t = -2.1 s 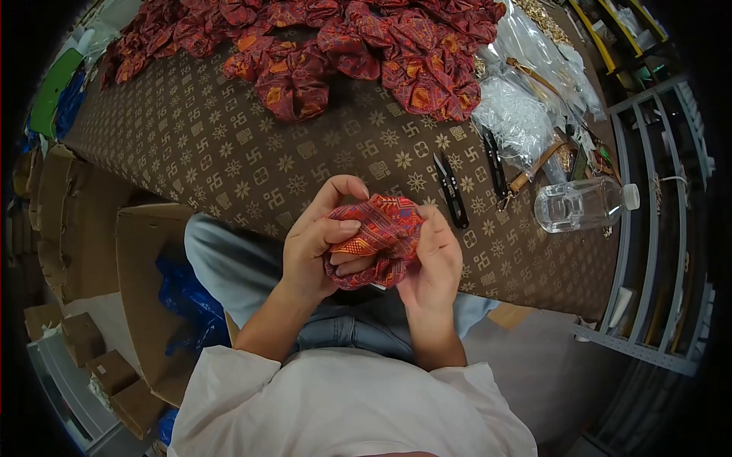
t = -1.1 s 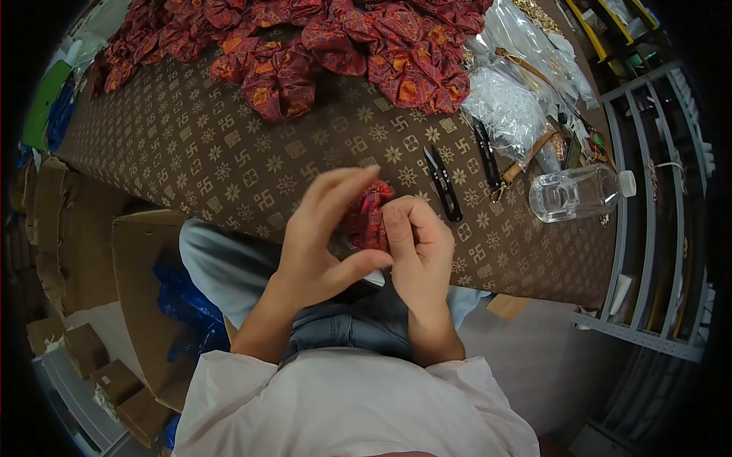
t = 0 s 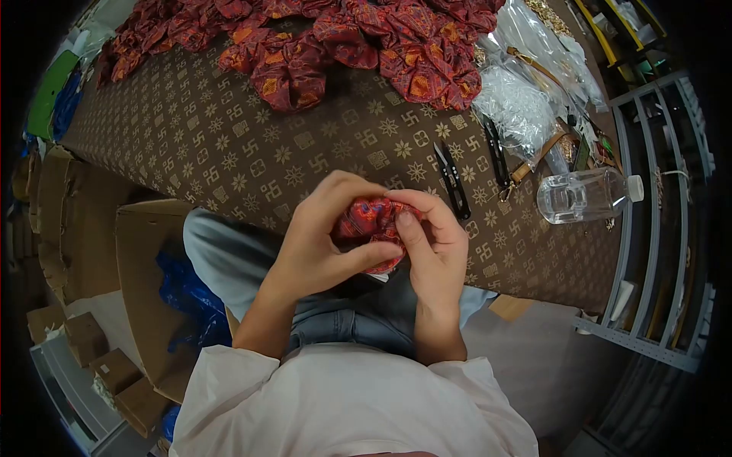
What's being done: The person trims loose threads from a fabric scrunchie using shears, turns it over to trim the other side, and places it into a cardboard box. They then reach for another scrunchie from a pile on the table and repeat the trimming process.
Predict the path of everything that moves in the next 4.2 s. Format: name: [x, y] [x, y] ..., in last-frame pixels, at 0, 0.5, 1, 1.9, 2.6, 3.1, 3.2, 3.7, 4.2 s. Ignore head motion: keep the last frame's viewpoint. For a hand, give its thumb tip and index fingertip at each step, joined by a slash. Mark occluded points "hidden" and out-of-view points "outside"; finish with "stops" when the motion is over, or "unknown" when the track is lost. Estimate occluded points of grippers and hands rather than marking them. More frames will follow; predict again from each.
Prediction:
red patterned scrunchie: [371, 226] [366, 229] [378, 251] [377, 244] [383, 246] [358, 200] [363, 202] [382, 228] [370, 205]
left hand: [375, 219]/[369, 188] [346, 194]/[364, 201] [328, 198]/[353, 220] [359, 209]/[368, 198] [351, 192]/[357, 218] [298, 168]/[322, 178] [304, 174]/[329, 182] [357, 202]/[361, 163] [348, 178]/[353, 179]
right hand: [406, 213]/[400, 190] [386, 229]/[402, 200] [442, 206]/[421, 205] [404, 239]/[398, 206] [444, 202]/[416, 208] [363, 231]/[386, 193] [369, 222]/[385, 193] [427, 203]/[403, 197] [392, 214]/[409, 185]

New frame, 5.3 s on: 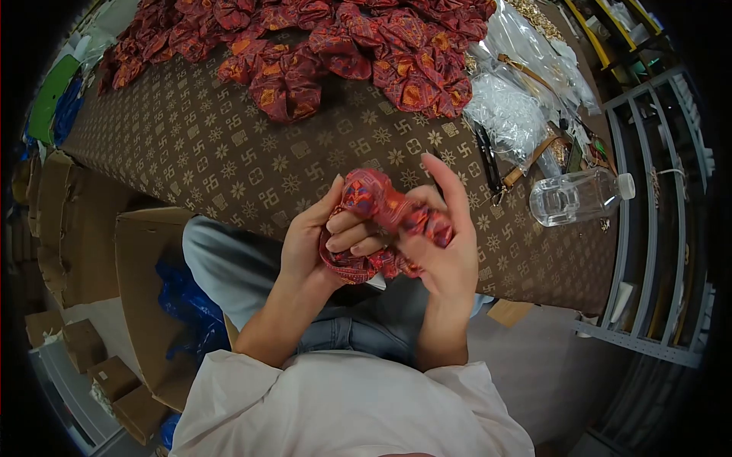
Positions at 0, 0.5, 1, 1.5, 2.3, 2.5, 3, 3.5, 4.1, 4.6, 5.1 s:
red patterned scrunchie: [380, 223] [391, 242] [381, 240] [380, 255] [394, 245] [392, 243] [374, 253] [373, 257] [379, 255] [319, 233] [175, 303]
left hand: [329, 177]/[347, 189] [383, 240]/[388, 197] [353, 211]/[361, 225] [343, 201]/[367, 210] [344, 231]/[354, 232] [355, 267]/[348, 260] [347, 273]/[342, 222] [340, 273]/[340, 280] [341, 285]/[351, 279] [319, 221]/[310, 180] [167, 304]/[166, 300]
right hand: [422, 222]/[409, 181] [439, 204]/[415, 217] [386, 238]/[389, 220] [416, 224]/[394, 225] [413, 241]/[418, 224] [433, 248]/[438, 223] [396, 263]/[399, 246] [394, 257]/[422, 264] [388, 241]/[423, 242] [338, 237]/[345, 192] [318, 216]/[319, 209]

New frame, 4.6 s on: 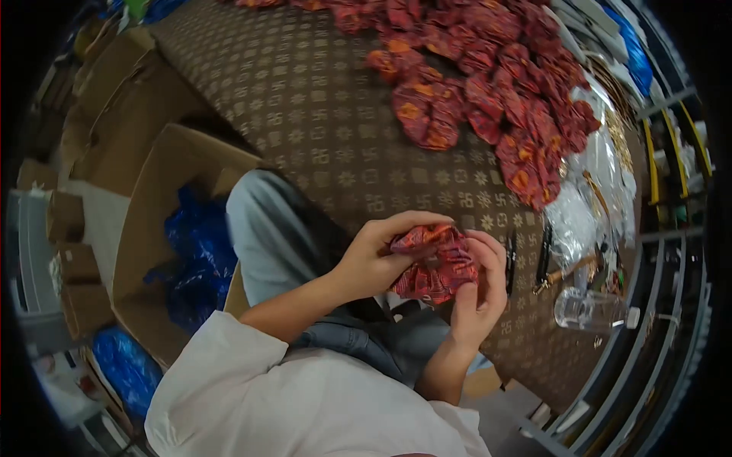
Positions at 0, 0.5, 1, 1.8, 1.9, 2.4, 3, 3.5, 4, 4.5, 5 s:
red patterned scrunchie: [435, 264] [195, 240] [198, 257] hidden hidden hidden hidden hidden hidden hidden hidden
pile of red scrunchies: [492, 74] [492, 74] [492, 74] [492, 74] [492, 74] [431, 2] [419, 8] [416, 3] [419, 19] [447, 35] [456, 55]
left hand: [434, 252]/[443, 216] [187, 236]/[187, 232] [203, 264]/[207, 266] [334, 3]/outside outside outside [368, 23]/[363, 26] outside outside/[363, 2] [406, 14]/[391, 18] [367, 2]/outside
right hand: [462, 277]/[473, 242] [423, 244]/[422, 237] [423, 239]/[423, 230] [425, 251]/[430, 242] [427, 251]/[430, 242] [410, 155]/[413, 148] [362, 156]/[367, 146] [400, 143]/[407, 136] [396, 150]/[403, 143] [423, 198]/[445, 178] [432, 206]/[455, 181]

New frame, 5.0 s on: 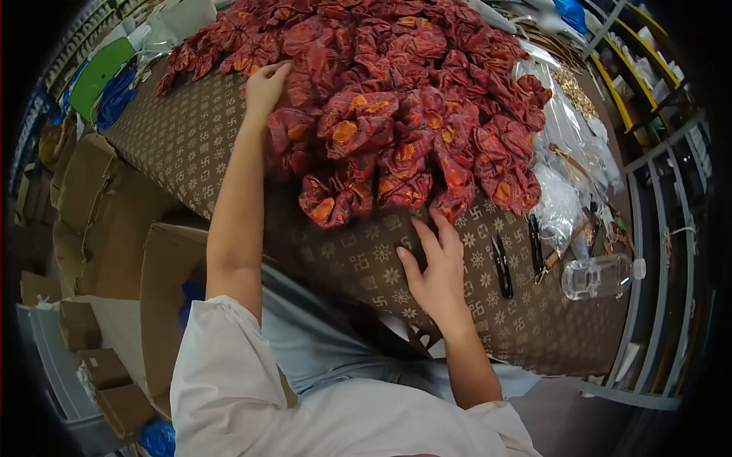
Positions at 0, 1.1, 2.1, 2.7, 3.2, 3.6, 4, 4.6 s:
red patterned scrunchie: hidden [520, 190] [522, 217] [530, 213] [529, 199] [521, 221] [525, 219] [519, 229]
left hand: [291, 66]/[277, 65] [529, 185]/[524, 175] [511, 184]/[519, 188] [523, 201]/[527, 193] [521, 196]/[522, 179] [516, 193]/[516, 191] [516, 191]/[517, 192] [524, 233]/[526, 203]
right hand: [410, 249]/[424, 219] [559, 203]/[536, 187] [536, 228]/[528, 201] [555, 213]/[546, 195] [551, 199]/[544, 190] [538, 204]/[530, 207] [561, 200]/[546, 199] [515, 221]/[516, 218]

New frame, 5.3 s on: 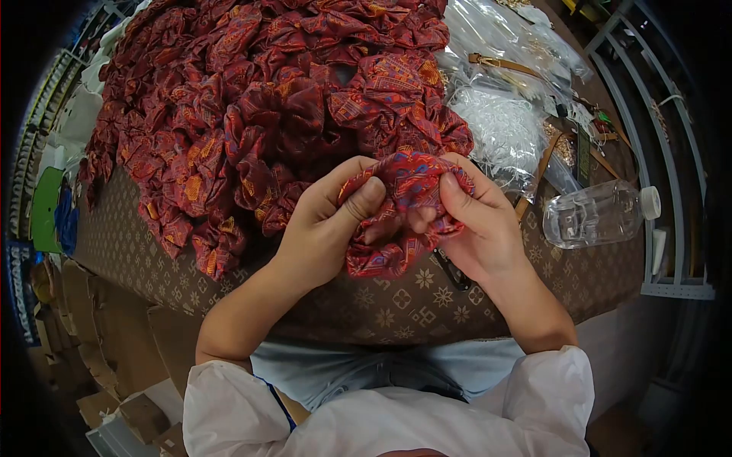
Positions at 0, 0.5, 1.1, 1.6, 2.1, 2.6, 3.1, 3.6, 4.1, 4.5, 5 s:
red patterned scrunchie: [403, 211] [424, 216] [414, 222] [402, 212] [407, 208] [400, 235] [405, 227] [414, 219] [401, 197] [405, 206] [417, 212]
left hand: [378, 178]/[392, 181] [376, 185]/[387, 180] [425, 258]/[421, 171] [373, 186]/[382, 171] [336, 166]/[371, 160] [418, 236]/[416, 191] [381, 186]/[394, 191] [370, 179]/[384, 148] [404, 216]/[393, 168] [367, 175]/[382, 179] [333, 158]/[377, 174]
right hand: [450, 166]/[425, 166] [487, 151]/[464, 184] [423, 193]/[418, 192] [446, 171]/[421, 153] [474, 160]/[435, 177] [418, 202]/[428, 173] [438, 189]/[423, 177] [466, 184]/[448, 174] [446, 194]/[431, 145] [467, 151]/[437, 150] [477, 164]/[455, 176]

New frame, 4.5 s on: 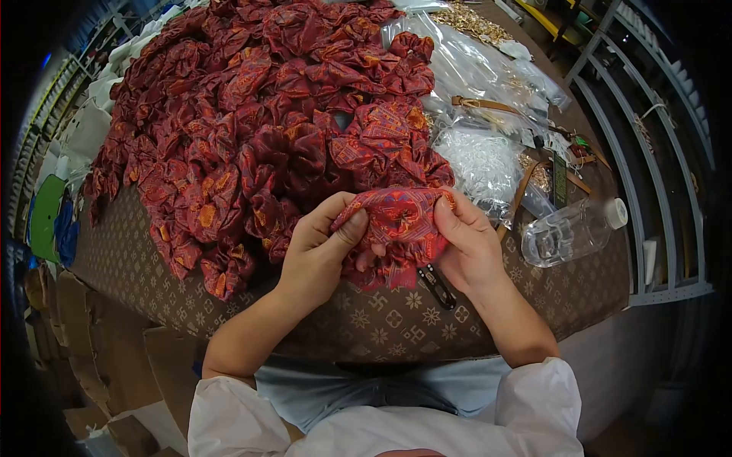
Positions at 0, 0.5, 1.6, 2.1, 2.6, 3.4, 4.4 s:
red patterned scrunchie: [393, 233] [403, 237] [383, 239] [388, 260] [413, 252] [394, 266] [395, 265]
left hand: [363, 208]/[375, 212] [337, 195]/[371, 208] [339, 188]/[358, 194] [366, 209]/[379, 224] [392, 257]/[392, 233] [365, 223]/[370, 227] [369, 217]/[378, 212]
right hand: [443, 187]/[418, 188] [450, 197]/[433, 208] [405, 237]/[400, 201] [417, 222]/[410, 207] [426, 215]/[420, 203] [401, 246]/[405, 229] [419, 217]/[401, 213]

